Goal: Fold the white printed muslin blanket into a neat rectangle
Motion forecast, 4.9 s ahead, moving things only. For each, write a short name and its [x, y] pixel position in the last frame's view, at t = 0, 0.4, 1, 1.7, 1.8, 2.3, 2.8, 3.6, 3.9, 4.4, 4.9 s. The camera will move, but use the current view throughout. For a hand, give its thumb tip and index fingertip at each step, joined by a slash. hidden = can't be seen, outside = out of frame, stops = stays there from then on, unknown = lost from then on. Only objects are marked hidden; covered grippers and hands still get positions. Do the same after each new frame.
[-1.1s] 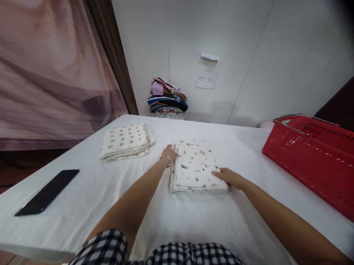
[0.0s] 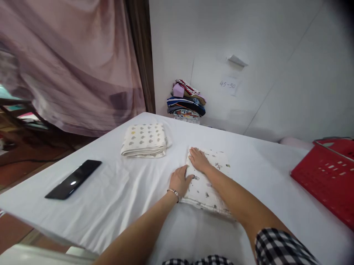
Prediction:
folded white printed muslin blanket: [209, 184] [209, 182] [207, 182] [208, 184] [208, 184] [210, 181] [220, 167] stops
left hand: [191, 175]/[187, 166] [192, 176]/[189, 167] [192, 176]/[189, 167] [188, 173]/[189, 168] [188, 173]/[188, 168] [188, 174]/[187, 167] [192, 179]/[191, 171] [200, 185]/[198, 186] [201, 189]/[199, 188] [200, 186]/[199, 188] [201, 186]/[202, 186]
right hand: [190, 156]/[189, 150] [195, 147]/[195, 150] [191, 148]/[191, 151] [195, 152]/[192, 148] [198, 152]/[195, 148] [223, 165]/[231, 160] [230, 155]/[236, 149] [209, 185]/[207, 183] [208, 183]/[206, 184] [206, 188]/[204, 185] [204, 188]/[205, 184]

